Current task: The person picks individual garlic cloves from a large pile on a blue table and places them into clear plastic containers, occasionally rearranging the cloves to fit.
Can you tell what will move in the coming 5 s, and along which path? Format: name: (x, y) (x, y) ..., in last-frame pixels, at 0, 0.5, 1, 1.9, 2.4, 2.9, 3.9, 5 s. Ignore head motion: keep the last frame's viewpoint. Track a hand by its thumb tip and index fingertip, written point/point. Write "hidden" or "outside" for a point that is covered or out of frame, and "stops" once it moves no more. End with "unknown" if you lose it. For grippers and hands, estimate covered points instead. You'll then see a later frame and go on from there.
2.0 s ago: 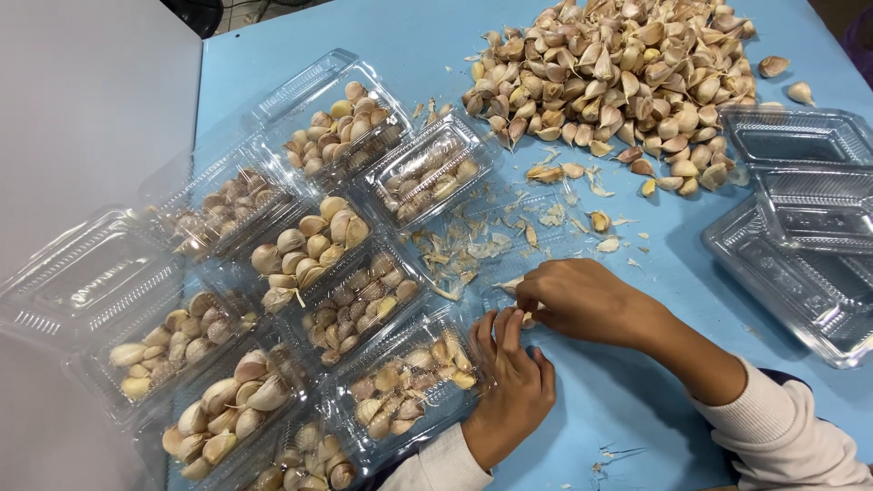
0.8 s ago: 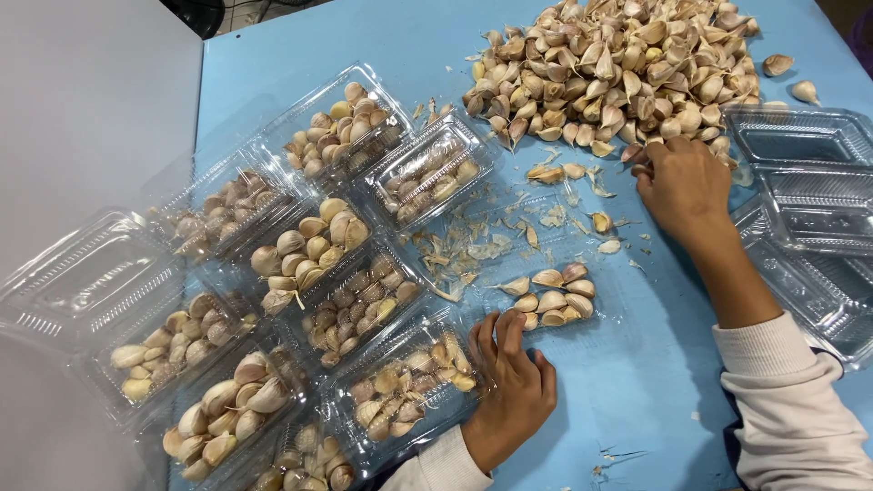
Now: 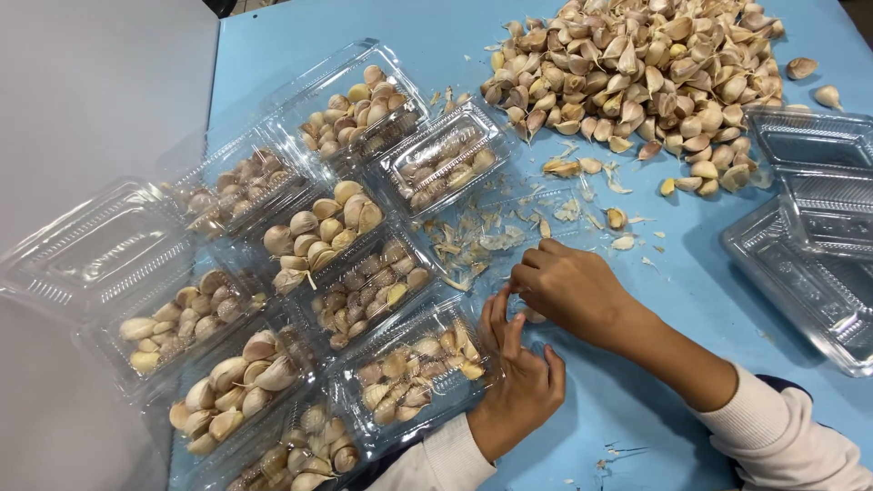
small cream garlic clove: (591, 165) (591, 165) (591, 165) (591, 165) hidden hidden (594, 169) (552, 230)
left hand: (535, 347)/(523, 318) (540, 347)/(526, 315) (545, 348)/(533, 312) (545, 350)/(540, 314) (544, 348)/(538, 312) (544, 350)/(542, 312) (550, 352)/(554, 312) (547, 351)/(547, 312)
right hand: (523, 286)/(529, 287) (540, 287)/(543, 291) (536, 291)/(542, 291) (619, 193)/(613, 183) (608, 180)/(564, 164) (594, 177)/(584, 160) (595, 178)/(599, 163) (549, 237)/(541, 230)

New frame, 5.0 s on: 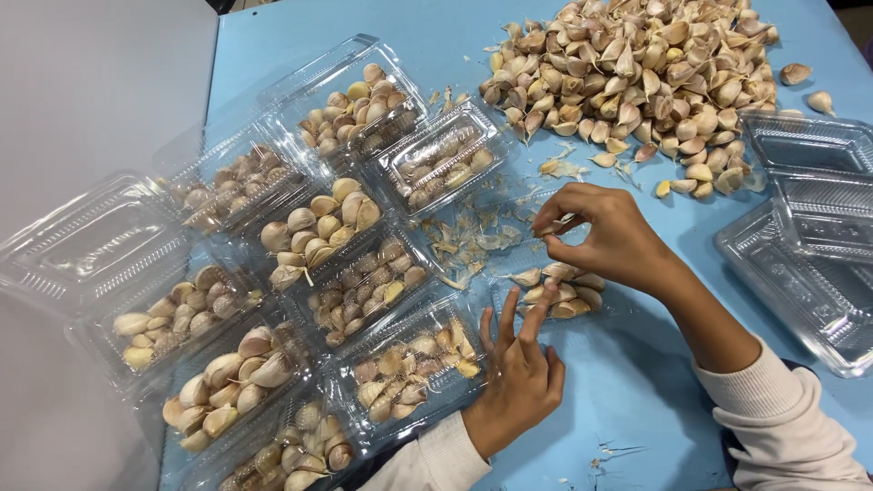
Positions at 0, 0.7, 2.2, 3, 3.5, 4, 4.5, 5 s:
small cream garlic clove: (550, 230) (568, 245) (520, 276) hidden hidden (530, 277) stops
slender orange-tan garlic clove: (552, 168) (552, 168) (552, 168) (552, 168) (552, 168) (552, 168) (552, 153) (541, 241)
left hand: (543, 351)/(543, 312) (551, 353)/(553, 302) (543, 345)/(512, 309) (542, 346)/(508, 314) (544, 350)/(520, 313) (544, 350)/(519, 314) stops
right hand: (547, 237)/(538, 230) (572, 258)/(555, 260) (517, 282)/(501, 276) (510, 283)/(519, 284) (513, 284)/(519, 281) (571, 176)/(554, 172) (550, 166)/(551, 160) (535, 248)/(534, 239)

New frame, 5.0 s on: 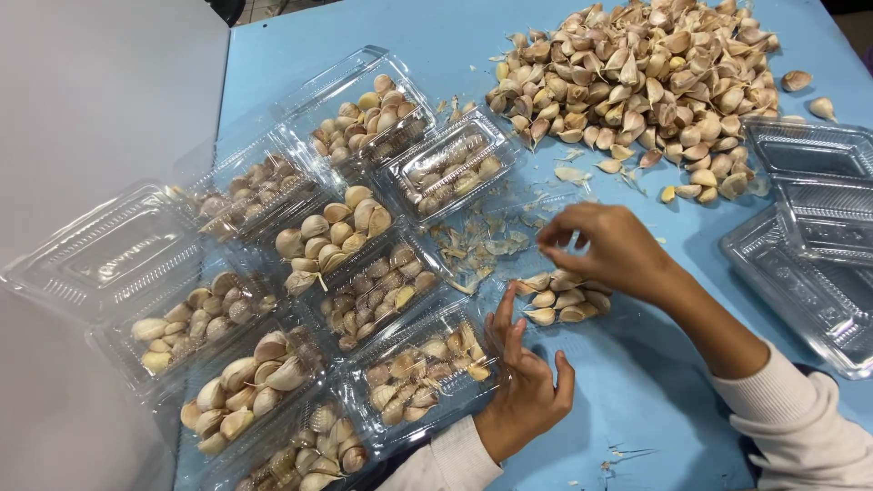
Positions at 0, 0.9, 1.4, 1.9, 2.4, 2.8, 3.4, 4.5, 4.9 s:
slender orange-tan garlic clove: (548, 245) (547, 316) (555, 319) stops
pale tan garlic clove: (610, 166) (610, 166) (610, 166) (610, 166) (624, 158) (566, 209) (546, 241) (568, 216) (544, 240)
right hand: (543, 252)/(542, 243) (559, 321)/(553, 320) (568, 314)/(562, 309) (616, 171)/(608, 157) (617, 169)/(623, 157) (563, 218)/(566, 211) (541, 248)/(530, 243) (564, 212)/(574, 208) (620, 216)/(633, 203)

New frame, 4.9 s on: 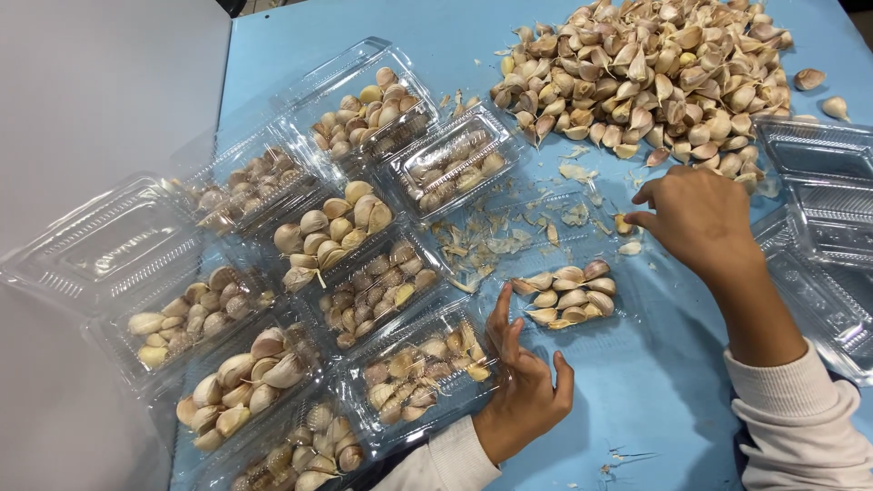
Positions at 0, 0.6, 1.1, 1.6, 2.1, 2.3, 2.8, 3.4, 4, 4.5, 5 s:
pale tan garlic clove: (548, 240) (512, 276) hidden hidden hidden hidden (526, 286) (526, 286) (526, 286) hidden hidden
pinkish garlic clove: (657, 157) (657, 157) (657, 157) (657, 157) (657, 157) (657, 157) (657, 157) (660, 161) (552, 250) hidden hidden
left hand: (549, 349)/(522, 318) (552, 351)/(522, 317) (552, 353)/(523, 318) (552, 352)/(519, 318) (553, 352)/(523, 319) (553, 353)/(522, 315) (560, 361)/(554, 336) (599, 403)/(618, 378) (597, 400)/(616, 374) (594, 402)/(607, 378) (592, 403)/(608, 377)
right hand: (625, 216)/(639, 202) (511, 286)/(503, 274) (515, 284)/(518, 282) (520, 303)/(523, 288) (516, 300)/(525, 290) (514, 301)/(522, 287) (682, 160)/(655, 144) (651, 169)/(666, 154) (563, 259)/(556, 246) (532, 309)/(524, 305) (529, 298)/(530, 302)

